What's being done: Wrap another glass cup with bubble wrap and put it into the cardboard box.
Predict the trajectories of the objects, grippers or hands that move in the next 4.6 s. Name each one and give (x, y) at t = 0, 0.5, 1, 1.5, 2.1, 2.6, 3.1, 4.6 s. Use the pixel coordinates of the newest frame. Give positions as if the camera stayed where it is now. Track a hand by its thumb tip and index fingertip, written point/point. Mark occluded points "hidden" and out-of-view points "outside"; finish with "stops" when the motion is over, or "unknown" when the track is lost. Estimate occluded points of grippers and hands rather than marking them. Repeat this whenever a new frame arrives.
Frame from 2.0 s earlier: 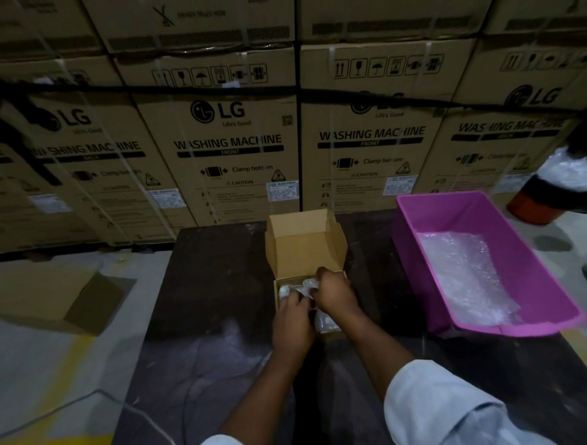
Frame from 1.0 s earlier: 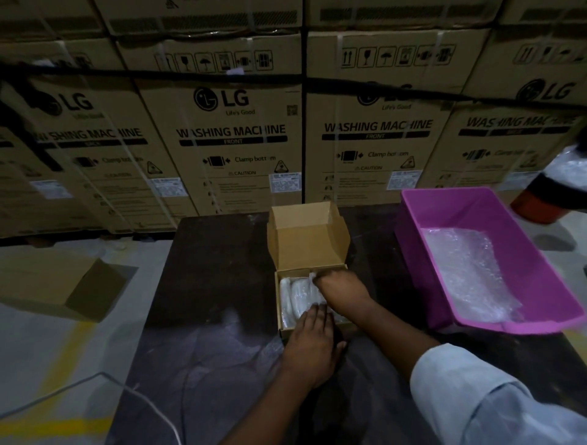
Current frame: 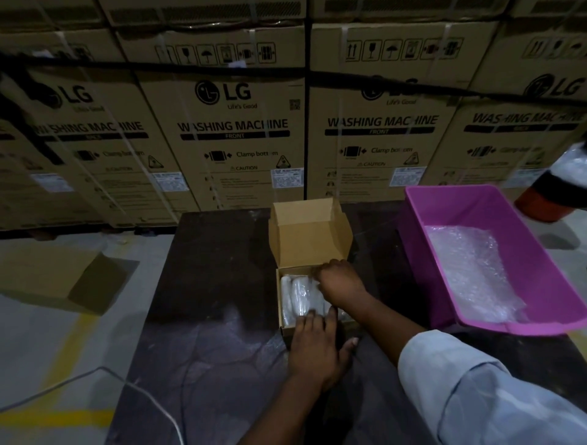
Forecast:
folded bubble wrap pad: (316, 295) (316, 294) (322, 290) (329, 286) hidden hidden hidden hidden
bubble wrap sheet: (473, 273) (473, 273) (473, 273) (473, 273) (462, 283) (458, 281) (477, 272) (563, 158)
left hand: (352, 334)/(329, 321) (351, 341)/(326, 319) (361, 291)/(356, 270) (481, 262)/(475, 245) (461, 267)/(458, 241) (455, 257)/(451, 252) (497, 239)/(487, 208) outside
right hand: (323, 282)/(317, 276) (323, 280)/(320, 280) (410, 217)/(409, 203) (486, 272)/(492, 250) (473, 276)/(470, 251) (481, 268)/(471, 266) (502, 228)/(499, 223) outside

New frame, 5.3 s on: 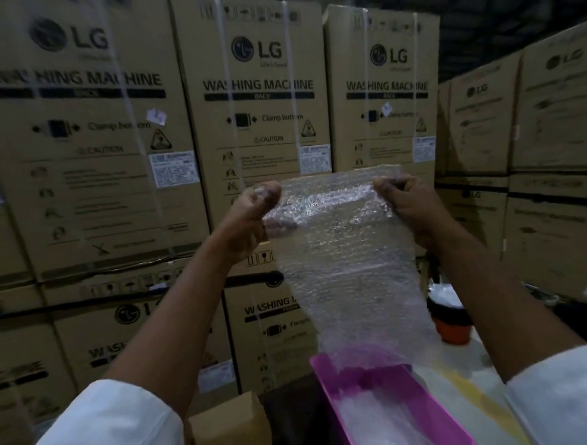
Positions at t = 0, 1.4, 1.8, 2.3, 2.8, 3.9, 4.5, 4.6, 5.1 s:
bubble wrap sheet: (353, 271) (316, 307) (308, 297) (309, 313) (295, 304) (296, 311) (294, 312) (289, 313) (286, 312)
left hand: (280, 190)/(282, 192) (252, 215)/(252, 207) (250, 212)/(256, 212) (252, 227)/(252, 228) (230, 224)/(234, 221) (239, 246)/(236, 246) (247, 254)/(245, 232) (247, 251)/(247, 237) (247, 250)/(243, 246)
right hand: (375, 179)/(372, 186) (362, 201)/(359, 175) (356, 214)/(348, 200) (352, 208)/(350, 198) (341, 219)/(337, 213) (342, 232)/(337, 228) (340, 233)/(336, 209) (337, 241)/(329, 224) (339, 241)/(335, 231)

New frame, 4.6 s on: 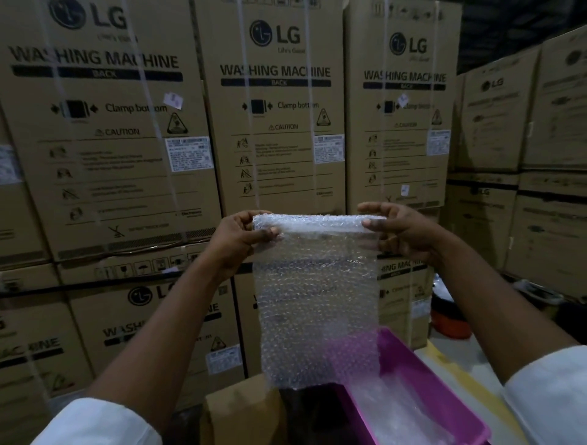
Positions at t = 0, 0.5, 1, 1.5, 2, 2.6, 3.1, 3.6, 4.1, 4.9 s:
bubble wrap sheet: (319, 294) (318, 293) (327, 301) (342, 294) (340, 284) (343, 279) (347, 275) (351, 274) (340, 278) (332, 268)
left hand: (275, 233)/(274, 220) (275, 232)/(272, 228) (265, 229)/(274, 231) (277, 238)/(279, 234) (265, 236)/(267, 234) (284, 242)/(286, 243) (280, 241)/(282, 236) (295, 249)/(297, 254) (291, 247)/(290, 238) (290, 254)/(291, 251)
right hand: (366, 226)/(356, 210) (366, 227)/(362, 217) (383, 215)/(367, 224) (373, 224)/(368, 217) (376, 219)/(371, 223) (371, 223)/(366, 200) (371, 235)/(369, 231) (372, 233)/(373, 229) (387, 235)/(355, 216) (364, 236)/(357, 215)

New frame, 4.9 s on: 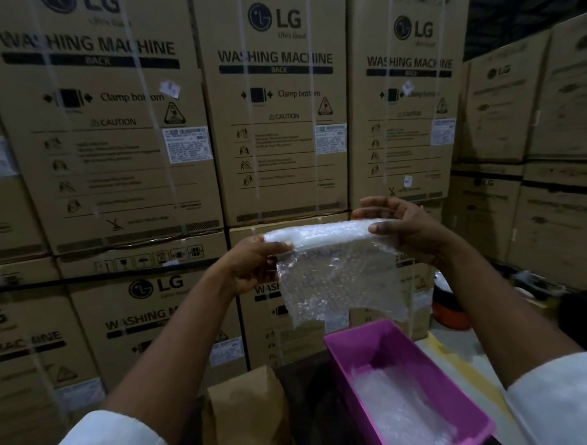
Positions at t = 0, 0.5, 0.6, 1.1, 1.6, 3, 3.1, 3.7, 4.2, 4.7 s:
bubble wrap sheet: (336, 261) (335, 256) (334, 255) (340, 256) (331, 250) (333, 249) (334, 245) (332, 248) (329, 253) (329, 252)
left hand: (292, 248)/(293, 245) (288, 248)/(287, 231) (287, 247)/(283, 232) (296, 251)/(296, 239) (291, 248)/(288, 248) (291, 258)/(292, 244) (288, 260)/(289, 241) (288, 264)/(291, 250) (287, 263)/(288, 251) (287, 261)/(288, 255)
right hand: (369, 229)/(361, 207) (373, 238)/(360, 227) (380, 237)/(363, 227) (375, 238)/(363, 223) (371, 243)/(361, 233) (375, 244)/(369, 236) (379, 238)/(372, 234) (377, 245)/(367, 226) (374, 254)/(363, 243) (377, 254)/(368, 241)

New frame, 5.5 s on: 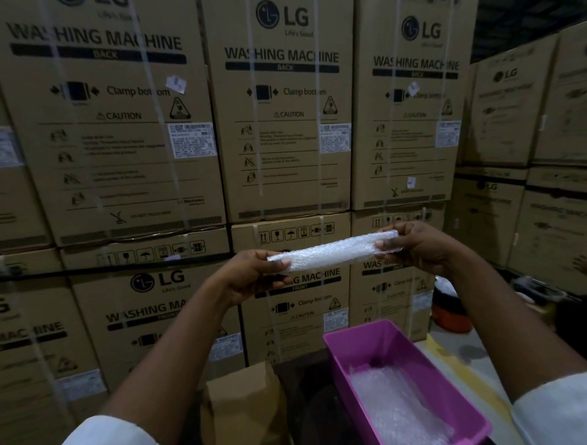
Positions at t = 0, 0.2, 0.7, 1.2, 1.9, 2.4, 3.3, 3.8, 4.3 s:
bubble wrap sheet: (334, 252) (333, 252) (338, 273) (333, 268) (320, 297) (297, 286) (277, 429) outside outside
left hand: (287, 264)/(291, 261) (286, 265)/(289, 262) (320, 283)/(326, 284) (333, 276)/(331, 272) (324, 289)/(317, 259) (295, 270)/(289, 262) (266, 420)/(263, 406) (279, 444)/outside (288, 441)/(283, 438)
right hand: (381, 248)/(374, 240) (380, 248)/(373, 240) (369, 235)/(364, 227) (331, 264)/(327, 253) (315, 274)/(332, 232) (293, 301)/(294, 268) (285, 436)/(282, 432) outside outside

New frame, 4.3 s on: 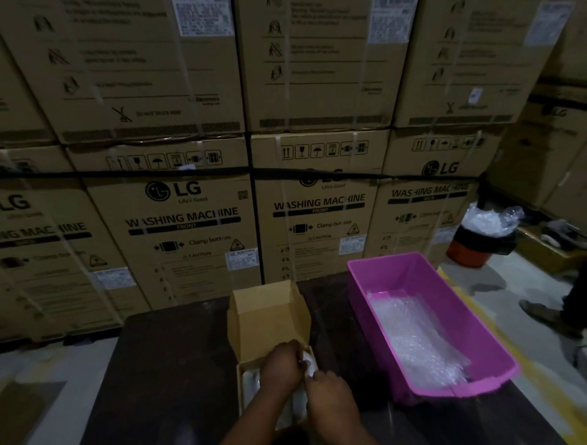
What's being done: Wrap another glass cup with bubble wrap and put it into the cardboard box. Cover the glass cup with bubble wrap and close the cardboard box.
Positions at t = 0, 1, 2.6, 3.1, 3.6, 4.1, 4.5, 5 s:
bubble wrap sheet: (309, 365) (314, 385) (318, 393) (320, 391) hidden hidden hidden hidden
bubble wrap sheet: (419, 340) (419, 340) (419, 340) (419, 340) (414, 348) (406, 353) (405, 351) (415, 335)
left hand: (307, 355)/(301, 351) (306, 360)/(302, 366) (312, 383)/(308, 388) (314, 350)/(315, 341) (401, 324)/(407, 289) (397, 342)/(399, 318) (396, 323)/(399, 314) (396, 304)/(401, 284)
right hand: outside/(311, 405) (318, 417)/(314, 377) unknown

